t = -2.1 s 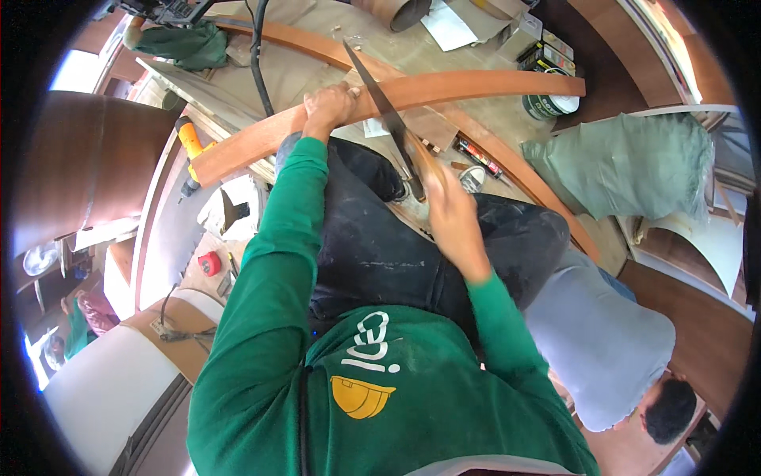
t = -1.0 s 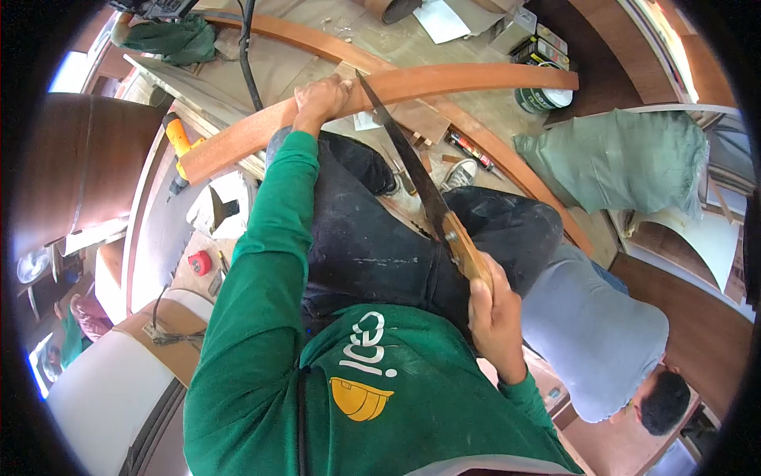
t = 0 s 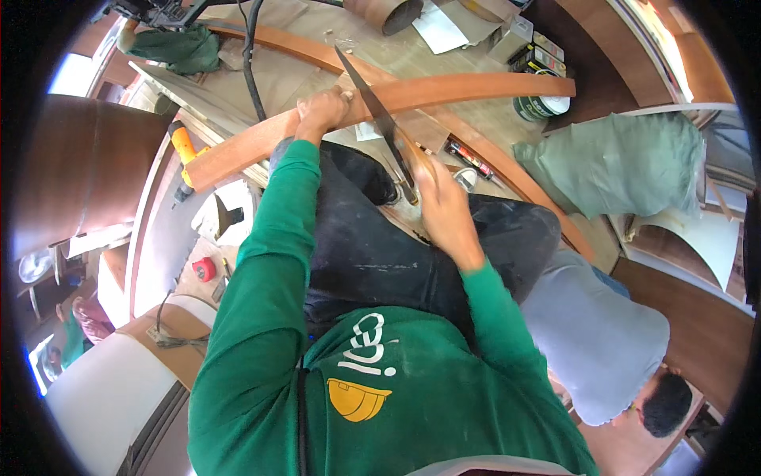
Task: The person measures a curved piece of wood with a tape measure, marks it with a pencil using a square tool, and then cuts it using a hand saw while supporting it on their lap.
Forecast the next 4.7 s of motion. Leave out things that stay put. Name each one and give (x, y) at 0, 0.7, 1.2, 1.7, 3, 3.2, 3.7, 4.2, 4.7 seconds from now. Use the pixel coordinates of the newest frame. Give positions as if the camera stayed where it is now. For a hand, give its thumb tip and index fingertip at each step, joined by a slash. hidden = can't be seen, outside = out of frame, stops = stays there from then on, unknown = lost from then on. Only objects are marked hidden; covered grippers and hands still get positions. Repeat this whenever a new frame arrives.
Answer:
hand saw with wooden handle: (388, 129) (419, 183) (392, 134) (382, 109) (388, 123) (437, 209) (406, 167) (391, 115) (384, 117)
right hand: (425, 177)/(424, 163) (464, 243)/(461, 224) (431, 184)/(429, 172) (411, 155)/(413, 143) (423, 174)/(424, 164) (479, 272)/(477, 250) (457, 224)/(452, 207) (426, 166)/(428, 151) (421, 166)/(419, 159)

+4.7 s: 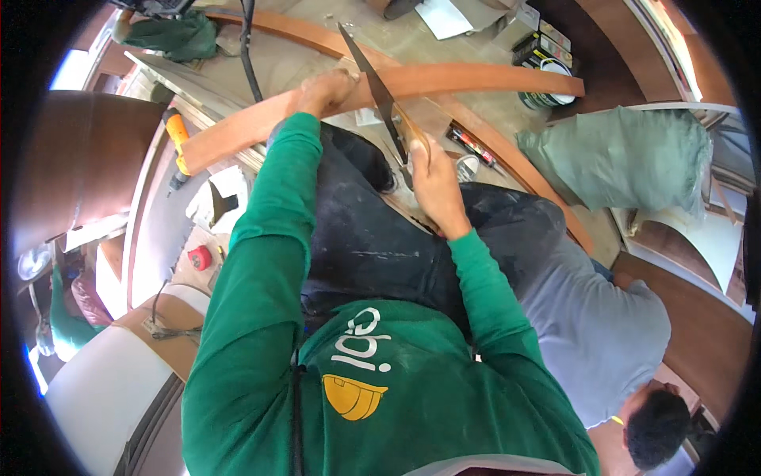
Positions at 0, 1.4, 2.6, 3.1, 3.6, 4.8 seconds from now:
hand saw with wooden handle: (384, 101) (424, 188) (438, 203) (425, 181) (395, 128) (390, 113)
left hand: (356, 80)/(345, 79) (339, 111)/(343, 78) (339, 108)/(344, 77) (344, 108)/(347, 75) stops
right hand: (421, 151)/(419, 144) (466, 251)/(463, 229) (471, 252)/(469, 232) (466, 242)/(460, 222) (438, 186)/(437, 172) (427, 167)/(426, 156)

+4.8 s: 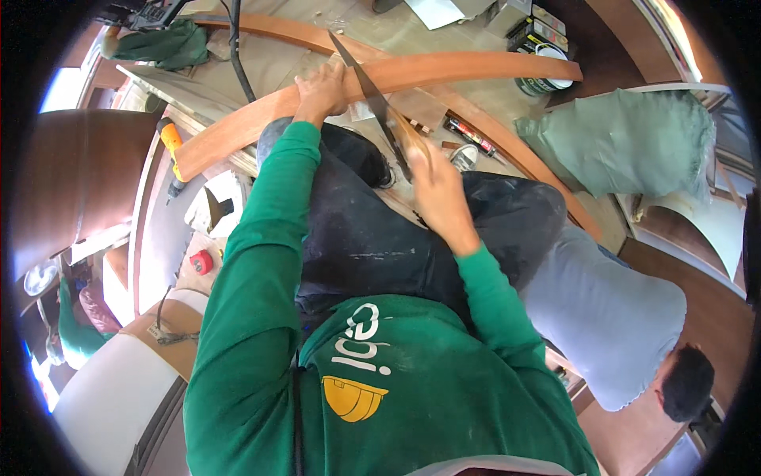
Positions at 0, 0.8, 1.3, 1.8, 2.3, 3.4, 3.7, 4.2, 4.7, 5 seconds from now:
hand saw with wooden handle: (378, 107) (430, 193) (389, 129) (439, 202) (403, 143) (437, 201) (385, 122) (419, 92) (387, 90) (415, 68)
curved reddish wood piece: (264, 111) (266, 116) (264, 113) (260, 118) (266, 112) (261, 114) (266, 114) (237, 125) (186, 201) (194, 225)
left hand: (338, 100)/(339, 69) (337, 103)/(339, 70) (336, 100)/(339, 68) (343, 103)/(343, 70) (339, 96)/(340, 66) (336, 96)/(337, 67) (336, 99)/(335, 65) (299, 94)/(287, 54) (235, 149)/(199, 112) (238, 140)/(222, 120)
right hand: (419, 160)/(418, 148) (476, 256)/(472, 235) (432, 182)/(430, 172) (496, 286)/(492, 264) (449, 204)/(449, 189) (485, 275)/(484, 251) (416, 156)/(419, 154) (473, 136)/(462, 154) (450, 133)/(441, 142) (472, 137)/(458, 136)

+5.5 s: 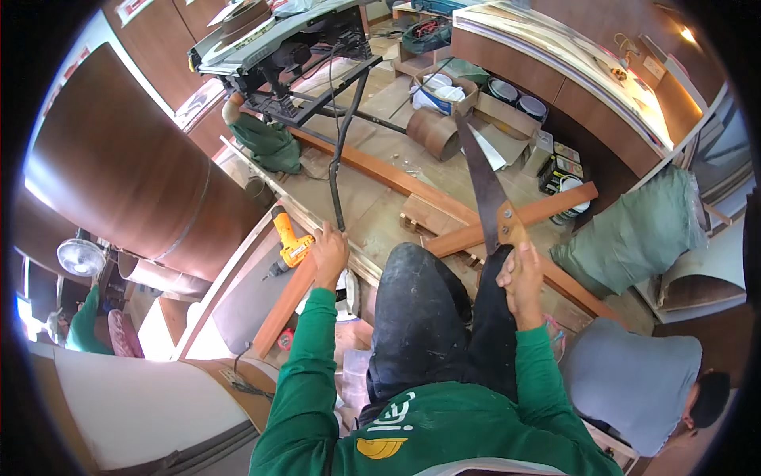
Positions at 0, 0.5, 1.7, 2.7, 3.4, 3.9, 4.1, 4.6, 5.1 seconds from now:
hand saw with wooden handle: (489, 196) (467, 247) (286, 361) (292, 350) stops
longer curved reddish wood offcut: (521, 215) (521, 215) (521, 215) (494, 202) (460, 200) (449, 189) (437, 192) (389, 169) (385, 172)
left hand: (347, 237)/(337, 239) (400, 275)/(378, 259) (305, 388)/(285, 385) (465, 245)/(444, 225) (425, 202)/(434, 213) (452, 183)/(431, 193) (501, 201)/(474, 187) (474, 178)/(449, 165) (498, 208)/(486, 186)
right hand: (524, 244)/(516, 249) (484, 302)/(486, 265) (321, 252)/(332, 250) (491, 217)/(493, 217) (526, 244)/(538, 234) (527, 240)/(533, 247) (486, 217)/(490, 227) (410, 175)/(422, 183) (472, 218)/(488, 210)

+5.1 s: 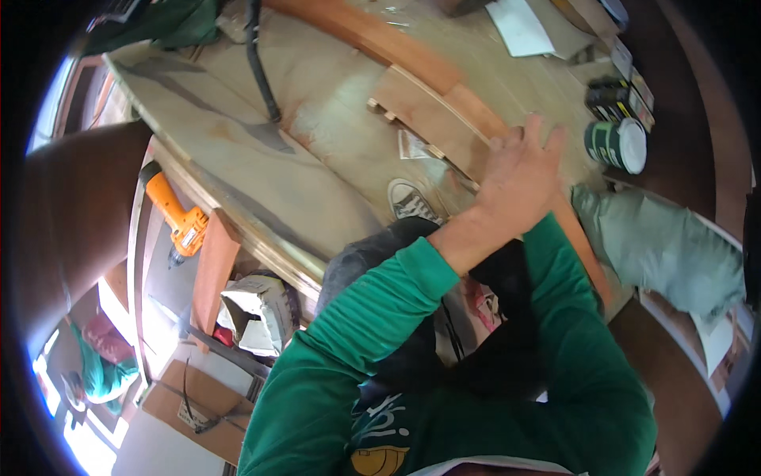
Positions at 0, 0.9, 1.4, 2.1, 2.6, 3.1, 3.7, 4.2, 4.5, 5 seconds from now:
curved reddish wood piece: (213, 271) (213, 271) (213, 271) (213, 271) (213, 271) (213, 271) (211, 248) (120, 270) (45, 321) (582, 313)
curved plywood frame with cross slats: (440, 125) (426, 138) (520, 153) (621, 272) (599, 335) (450, 408) (440, 401) (438, 422) (436, 410) (449, 427)
left hand: (555, 178)/(551, 127) (525, 228)/(528, 196) (594, 177)/(599, 127) (493, 173)/(449, 117) (465, 302)/(426, 243) (218, 359)/(191, 347) (228, 292)/(195, 244) (163, 274)/(114, 267) (94, 318)/(48, 293) unknown
right hand: (489, 123)/(515, 112) (446, 183)/(464, 143) (550, 181)/(551, 135) (643, 258)/(650, 215) (632, 342)/(667, 268) (566, 385)/(565, 296) (555, 385)/(542, 301) (526, 395)/(504, 333) (512, 394)/(491, 321) (534, 435)/(566, 354)

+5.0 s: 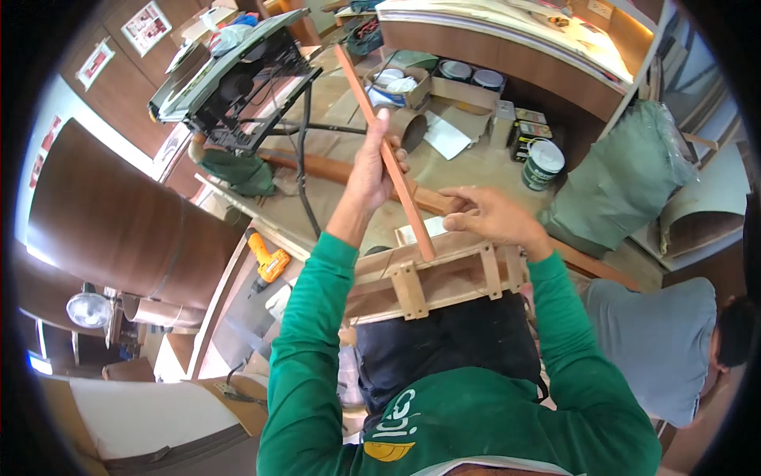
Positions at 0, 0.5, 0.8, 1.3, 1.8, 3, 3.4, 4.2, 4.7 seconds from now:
curved reddish wood piece: (386, 152) (433, 168) (411, 168) (415, 213) (432, 196) (400, 198) (381, 183) (389, 213) (391, 217)
curved plywood frame with cross slats: (416, 280) (414, 282) (417, 278) (402, 269) (410, 258) stops
black pencil with yellow end: hidden hidden hidden hidden hidden (275, 311) (322, 290) (533, 188) (545, 134)
left hand: (376, 111)/(392, 133) (423, 128)/(437, 161) (402, 107)/(419, 135) (395, 168)/(421, 186) (405, 163)/(434, 169) (380, 171)/(406, 174) (361, 192)/(386, 197) (396, 199)/(399, 210) (390, 217)/(401, 215)
right hand: (445, 226)/(442, 196) (438, 274)/(456, 222) (438, 269)/(455, 243) (451, 236)/(459, 215) (384, 347)/(373, 323) (284, 327)/(286, 322) (280, 291)/(279, 289) (525, 173)/(507, 167) (510, 128)/(508, 121)

